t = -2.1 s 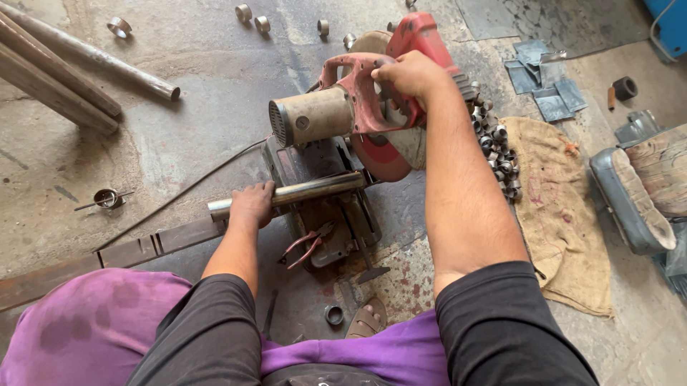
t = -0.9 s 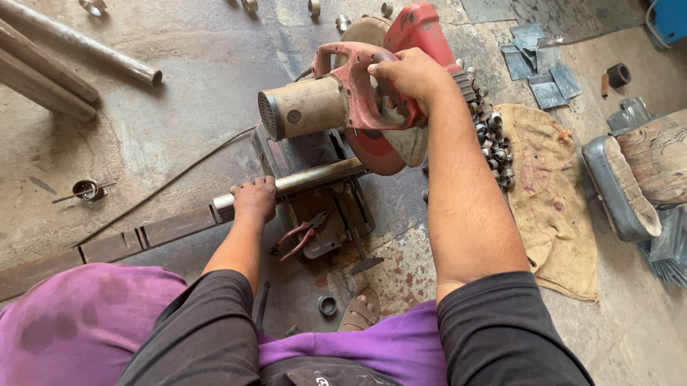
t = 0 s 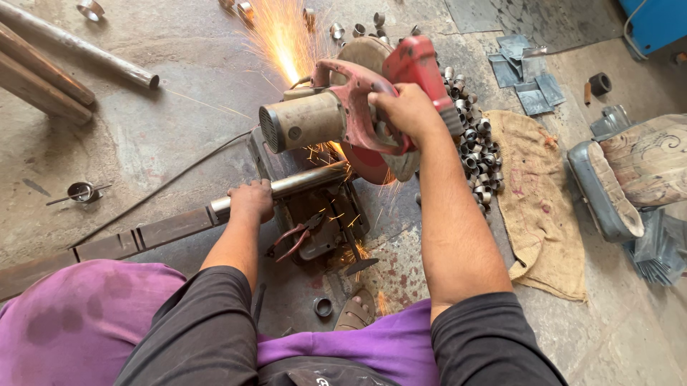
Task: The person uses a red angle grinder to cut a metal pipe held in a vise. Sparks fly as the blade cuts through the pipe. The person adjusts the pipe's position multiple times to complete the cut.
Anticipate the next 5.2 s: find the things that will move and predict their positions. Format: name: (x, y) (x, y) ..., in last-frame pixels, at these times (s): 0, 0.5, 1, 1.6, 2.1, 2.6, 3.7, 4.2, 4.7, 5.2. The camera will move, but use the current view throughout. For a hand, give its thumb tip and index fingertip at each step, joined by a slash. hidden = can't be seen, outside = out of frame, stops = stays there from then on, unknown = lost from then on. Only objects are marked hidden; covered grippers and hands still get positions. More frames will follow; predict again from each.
red chop saw: (360, 114) (358, 115) (355, 108) (358, 114) (359, 116) (358, 117) (358, 125) (358, 128) (358, 133) (359, 135)
right hand: (373, 100)/(376, 108) (370, 98)/(372, 106) (369, 89)/(372, 99) (371, 98)/(375, 109) (371, 100)/(376, 111) (372, 103)/(379, 114) (373, 116)/(377, 120) (373, 124)/(378, 126) (374, 133)/(381, 131) (375, 137)/(381, 133)

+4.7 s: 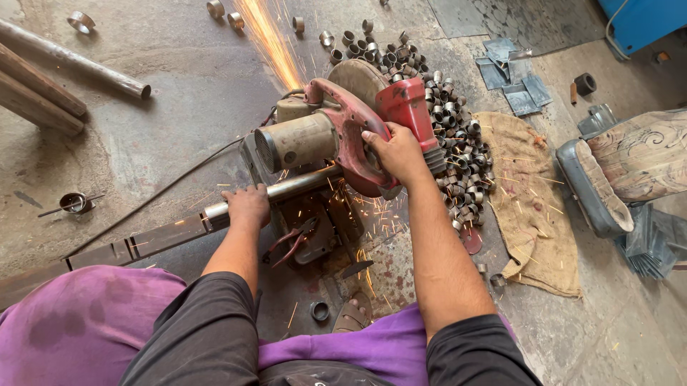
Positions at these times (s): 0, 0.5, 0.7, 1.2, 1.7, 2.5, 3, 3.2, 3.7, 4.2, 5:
red chop saw: (350, 135) (351, 137) (351, 139) (351, 142) (352, 145) (355, 150) (353, 114) (350, 102) (347, 103) (345, 104) (344, 111)
left hand: (257, 204)/(258, 191) (257, 204)/(259, 190) (258, 204)/(260, 190) (258, 207)/(261, 190) (258, 205)/(261, 190) (260, 204)/(265, 193) (265, 211)/(262, 191) (262, 208)/(260, 191) (266, 204)/(266, 186) (271, 210)/(265, 189) (260, 202)/(260, 191)
right hand: (365, 135)/(372, 133) (366, 139)/(372, 135) (366, 141)/(372, 137) (367, 149)/(373, 142) (368, 155)/(373, 149) (373, 165)/(378, 159) (365, 95)/(369, 104) (361, 71)/(374, 82) (357, 69)/(369, 77) (355, 71)/(365, 78) (355, 83)/(364, 95)

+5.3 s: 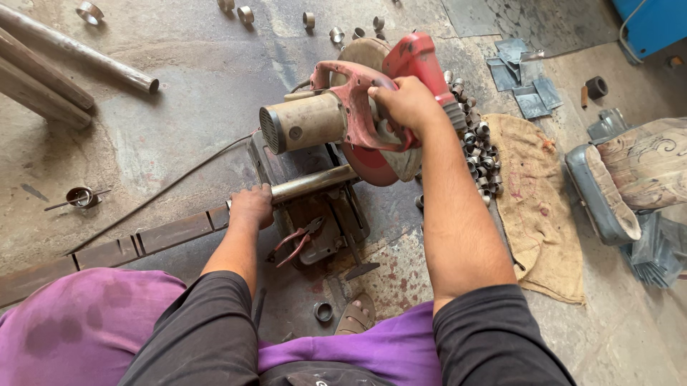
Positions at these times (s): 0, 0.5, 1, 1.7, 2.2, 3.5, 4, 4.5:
red chop saw: (359, 114) (361, 119) (360, 121) (360, 124) (359, 128) (360, 140) (358, 145) (358, 147)
right hand: (373, 92)/(379, 104) (374, 102)/(379, 114) (374, 104)/(380, 115) (374, 111)/(380, 117) (375, 119)/(380, 122) (375, 143)/(382, 137) (374, 151)/(380, 145) (374, 156)/(381, 150)

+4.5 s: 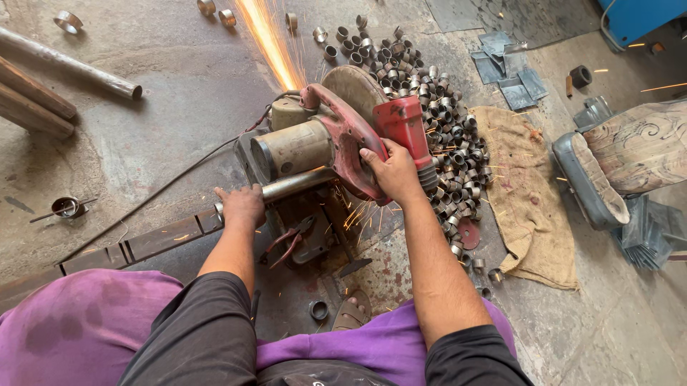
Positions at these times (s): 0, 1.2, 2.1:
red chop saw: (347, 143) (351, 147) (341, 80)
right hand: (362, 151)/(370, 145) (368, 159)/(374, 151) (369, 91)/(388, 43)

